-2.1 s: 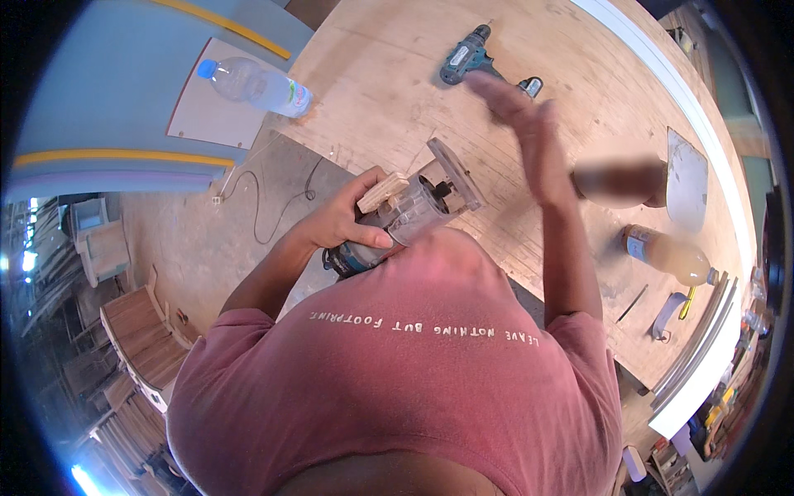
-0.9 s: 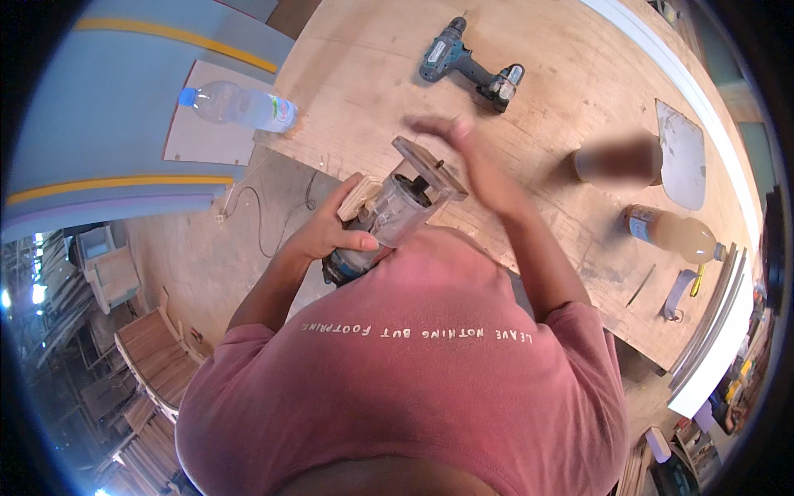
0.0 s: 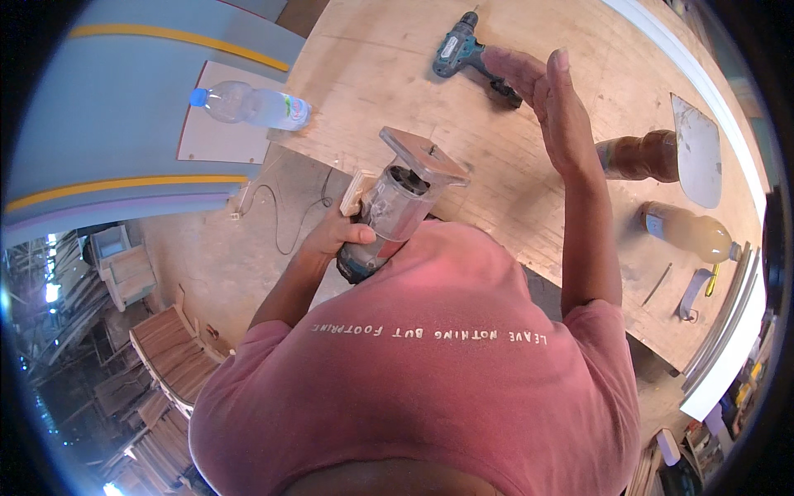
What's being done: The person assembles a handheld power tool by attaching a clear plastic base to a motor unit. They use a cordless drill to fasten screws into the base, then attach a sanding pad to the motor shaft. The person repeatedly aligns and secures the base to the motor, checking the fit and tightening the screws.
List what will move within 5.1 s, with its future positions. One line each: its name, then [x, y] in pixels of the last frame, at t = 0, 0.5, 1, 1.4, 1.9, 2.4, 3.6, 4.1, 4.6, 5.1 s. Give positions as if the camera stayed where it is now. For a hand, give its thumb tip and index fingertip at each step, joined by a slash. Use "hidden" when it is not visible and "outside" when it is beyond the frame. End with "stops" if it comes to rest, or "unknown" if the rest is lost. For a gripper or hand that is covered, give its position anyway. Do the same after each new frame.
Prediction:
trim router with clear plastic base: [393, 211] [379, 204] [338, 209] [336, 214] [373, 195] [389, 200] [393, 198] [389, 173] [379, 167] [394, 117]
teal and black cordless drill: [471, 56] [471, 56] [471, 56] [471, 56] [471, 56] [471, 56] [471, 56] [479, 54] [558, 116] [552, 178]
left hand: [374, 238]/[384, 177] [352, 216]/[382, 188] [297, 226]/[375, 177] [302, 247]/[378, 201] [358, 231]/[388, 196] [388, 225]/[383, 183] [392, 220]/[391, 174] [314, 168]/[386, 150] [328, 139]/[386, 134] [339, 82]/[411, 86]
right hand: [559, 51]/[493, 53] [423, 153]/[410, 119] [345, 190]/[346, 98] [340, 185]/[343, 105] [443, 80]/[386, 66] [434, 45]/[399, 52] [395, 101]/[373, 117] [491, 66]/[492, 43] [554, 125]/[540, 107] [535, 204]/[531, 173]

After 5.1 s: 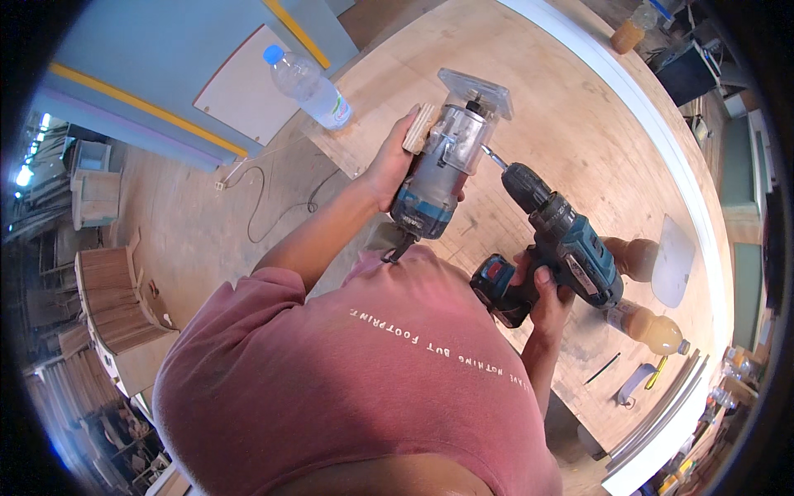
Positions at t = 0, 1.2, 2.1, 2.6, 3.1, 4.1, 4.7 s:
trim router with clear plastic base: [447, 157] [451, 181] [438, 189] [421, 206] [408, 223] [398, 220] [397, 224]
teal and black cordless drill: [555, 252] [552, 268] [543, 273] [521, 292] [509, 310] [502, 306] [508, 298]
left hand: [416, 108]/[470, 138] [422, 124]/[467, 162] [411, 126]/[452, 172] [401, 131]/[441, 173] [428, 150]/[455, 189] [414, 157]/[436, 189] [417, 163]/[433, 195]
right hand: [538, 268]/[537, 243] [528, 282]/[535, 263] [518, 278]/[530, 262] [505, 289]/[509, 266] [498, 309]/[503, 288] [489, 301]/[498, 278] [507, 292]/[502, 271]

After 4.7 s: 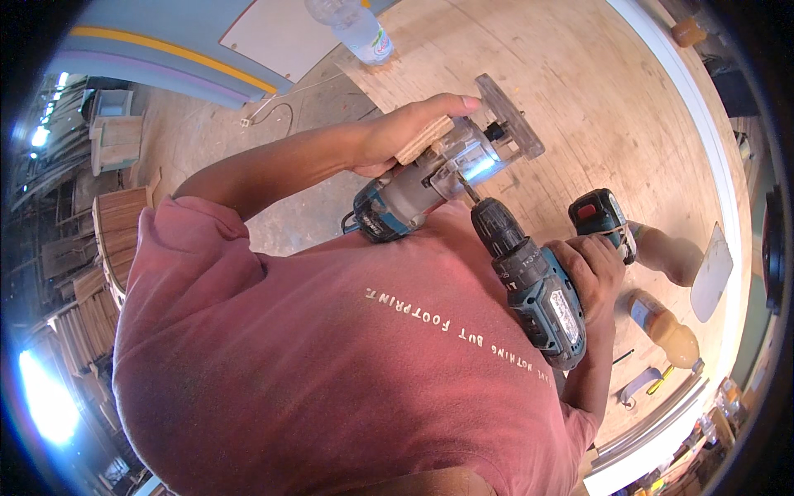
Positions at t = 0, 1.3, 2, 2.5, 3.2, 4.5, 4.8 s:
trim router with clear plastic base: [440, 170] [434, 170] [414, 87] [484, 130] [417, 163] [455, 129] [449, 114]
teal and black cordless drill: [550, 273] [549, 264] [558, 154] stops
left hand: [473, 104]/[483, 144] [450, 89]/[476, 145] [353, 50]/[428, 46] [366, 44]/[490, 72] [346, 118]/[475, 126] [383, 88]/[495, 79] [411, 73]/[483, 68]
right hand: [552, 267]/[551, 243] [558, 257]/[546, 225] [560, 166]/[576, 138] [432, 220]/[485, 159] [391, 269]/[429, 194] [473, 245]/[452, 172] [459, 220]/[440, 166]

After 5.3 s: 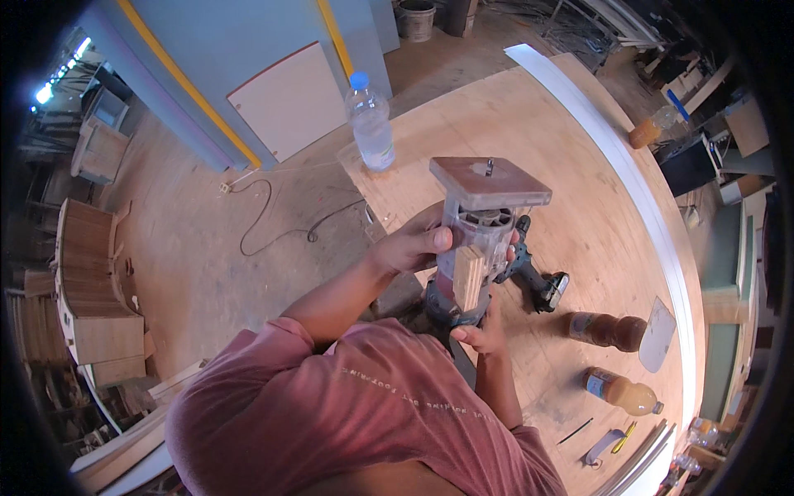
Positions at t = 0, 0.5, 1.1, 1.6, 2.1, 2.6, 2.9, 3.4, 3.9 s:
trim router with clear plastic base: [474, 248] [460, 223] [473, 228] [461, 231] [447, 242] [452, 250] [469, 250] [492, 199] [506, 201]
left hand: [442, 236]/[505, 211] [457, 228]/[442, 194] [467, 214]/[458, 199] [418, 192]/[467, 206] [415, 214]/[469, 206] [424, 225]/[479, 212] [462, 235]/[493, 215] [361, 268]/[357, 270] [319, 368]/[322, 379]
right hand: [452, 334]/[464, 265] [435, 283]/[476, 242] [451, 278]/[487, 249] [453, 289]/[469, 257] [471, 305]/[451, 264] [461, 333]/[460, 266] [476, 329]/[457, 265] [468, 225]/[484, 224] [490, 206]/[528, 205]

